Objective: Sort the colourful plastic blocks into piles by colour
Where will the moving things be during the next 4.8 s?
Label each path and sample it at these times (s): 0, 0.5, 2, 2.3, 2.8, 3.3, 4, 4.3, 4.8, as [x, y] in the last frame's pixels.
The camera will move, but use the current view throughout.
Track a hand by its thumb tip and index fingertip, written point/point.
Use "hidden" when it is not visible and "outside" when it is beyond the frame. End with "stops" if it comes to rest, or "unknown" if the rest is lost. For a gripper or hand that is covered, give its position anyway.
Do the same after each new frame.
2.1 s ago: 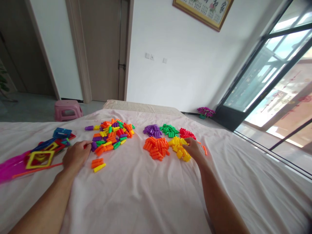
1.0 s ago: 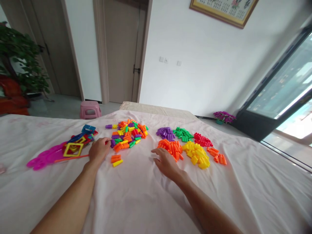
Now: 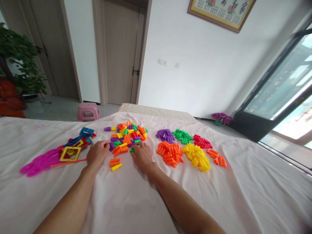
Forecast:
small green block: [133, 150] [140, 153] hidden hidden hidden hidden hidden hidden hidden
small green block: [137, 141] [137, 141] [137, 141] [137, 141] [137, 144] [136, 146] [135, 152] [133, 155] [165, 133]
single yellow block: [138, 145] [138, 145] [138, 145] [138, 146] [137, 149] [137, 152] [134, 156] [134, 161] [134, 161]
right hand: [132, 152]/[132, 148] [142, 155]/[137, 148] [145, 152]/[138, 145] [139, 144]/[136, 140] [140, 147]/[137, 144] [137, 148]/[138, 144] [137, 154]/[133, 150] [136, 157]/[134, 154] [165, 135]/[164, 131]

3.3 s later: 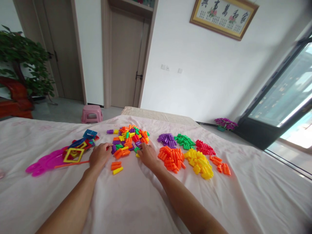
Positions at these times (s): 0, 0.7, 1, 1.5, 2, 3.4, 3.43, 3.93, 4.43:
small green block: [137, 150] [136, 155] [135, 158] [166, 137] [185, 138] hidden hidden hidden hidden
single yellow block: [138, 155] [135, 160] [135, 165] [135, 165] [135, 165] [166, 150] [170, 148] [199, 154] hidden
left hand: [110, 146]/[112, 146] [110, 147]/[112, 146] [110, 147]/[112, 146] [110, 147]/[112, 146] [110, 146]/[112, 146] [111, 147]/[111, 146] [111, 147]/[111, 146] [111, 147]/[111, 146] [118, 147]/[118, 145]
right hand: [139, 151]/[140, 148] [138, 158]/[135, 154] [138, 161]/[135, 157] [166, 140]/[166, 136] [186, 139]/[187, 136] [170, 152]/[167, 150] [175, 151]/[171, 149] [203, 156]/[199, 153] [166, 158]/[161, 156]

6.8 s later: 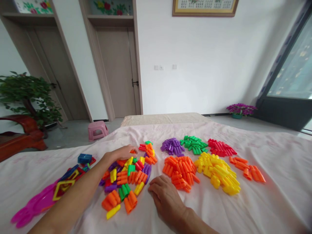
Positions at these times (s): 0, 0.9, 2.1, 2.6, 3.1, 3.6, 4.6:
heap of mixed-colour blocks: [129, 175] [128, 184] [125, 192] [125, 193] [121, 194] stops
orange ribbed block: hidden hidden [136, 210] [136, 210] [144, 214] [158, 204] [189, 172]
triple green block: [124, 191] [122, 210] stops
left hand: [136, 156]/[138, 154] [151, 160]/[150, 155] [122, 176]/[121, 168] [119, 173]/[123, 168] [97, 180]/[102, 177] stops

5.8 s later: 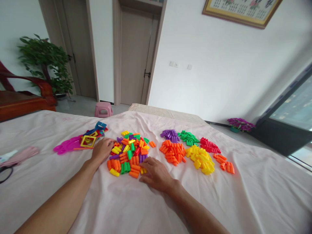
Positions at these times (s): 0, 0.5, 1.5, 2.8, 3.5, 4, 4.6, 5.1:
double yellow block: [143, 170] [152, 157] [200, 149] hidden hidden hidden hidden hidden
light orange block: [135, 171] [135, 171] [135, 171] [147, 170] [225, 155] [223, 159] [220, 164] [220, 164]
right hand: [141, 179]/[138, 167] [156, 158]/[151, 154] [201, 147]/[199, 143] [145, 173]/[146, 170] [230, 152]/[229, 152] unknown

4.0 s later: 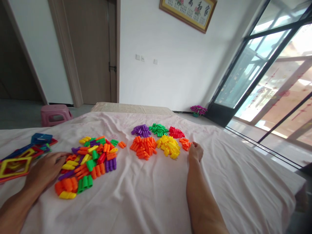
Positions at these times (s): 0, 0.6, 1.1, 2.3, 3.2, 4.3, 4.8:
purple ribbed block: [111, 165] [111, 165] [110, 164] [150, 130] hidden hidden hidden
orange ribbed block: [98, 171] [98, 171] [98, 171] [98, 171] [98, 171] [114, 150] [110, 152]
double green block: [91, 165] [91, 165] [91, 165] [91, 165] [91, 165] [107, 155] [103, 160]
left hand: [65, 156]/[69, 156] [66, 155]/[70, 155] [65, 155]/[70, 154] [66, 155]/[70, 155] [66, 154]/[72, 154] [70, 149]/[77, 147] [101, 159]/[102, 154]

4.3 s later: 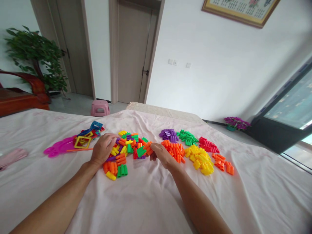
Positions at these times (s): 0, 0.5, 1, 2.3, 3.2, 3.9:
orange ribbed block: [149, 149] [144, 150] [163, 148] hidden hidden hidden
double green block: [141, 152] [137, 156] [136, 156] hidden hidden hidden
left hand: [116, 140]/[119, 139] [137, 154]/[137, 150] [135, 157]/[135, 154] [112, 141]/[112, 139] stops
right hand: [151, 147]/[149, 154] [147, 147]/[144, 151] [167, 149]/[164, 147] unknown

